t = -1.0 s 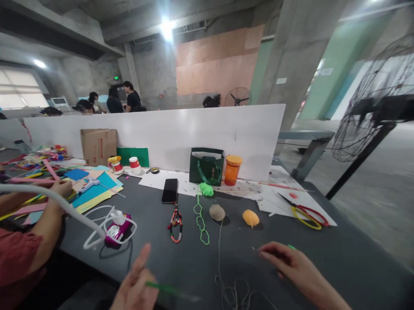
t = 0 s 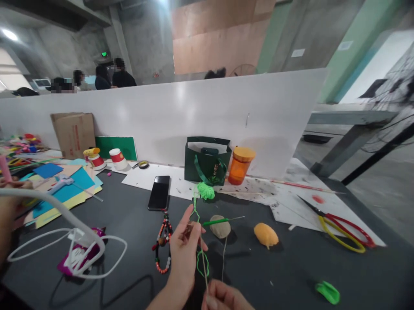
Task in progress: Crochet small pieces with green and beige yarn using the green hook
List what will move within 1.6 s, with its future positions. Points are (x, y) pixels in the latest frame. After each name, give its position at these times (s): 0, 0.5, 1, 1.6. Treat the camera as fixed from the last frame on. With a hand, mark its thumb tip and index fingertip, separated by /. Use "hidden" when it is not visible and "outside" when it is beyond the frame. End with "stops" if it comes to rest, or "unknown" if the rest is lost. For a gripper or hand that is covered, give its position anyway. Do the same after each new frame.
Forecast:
green crochet hook: (218, 221) (200, 209) (192, 205) (198, 207)
green yarn ball: (206, 190) (206, 190) (200, 192) (220, 196)
beige yarn strand: (204, 263) (188, 257) (184, 252) (187, 261)
left hand: (200, 220)/(192, 204) (184, 210)/(176, 200) (179, 207)/(174, 203) (182, 208)/(178, 201)

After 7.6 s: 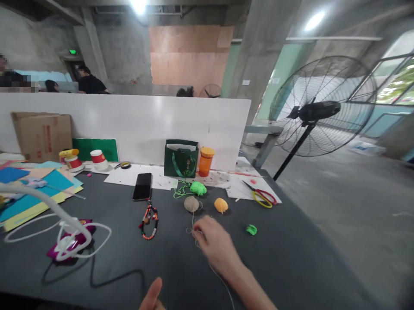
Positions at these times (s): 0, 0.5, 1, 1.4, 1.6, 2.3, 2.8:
green crochet hook: hidden (205, 293) (190, 246) (183, 240) (188, 240) stops
small green crocheted piece: (251, 229) (231, 226) (196, 250) (188, 247) (190, 243) (199, 251) (182, 306)
beige yarn strand: (195, 232) (204, 232) stops
right hand: (198, 231)/(194, 233) (231, 224)/(235, 230) (200, 247)/(194, 246) (194, 244)/(187, 246) (195, 241)/(188, 244) (202, 252)/(199, 251) (183, 305)/outside

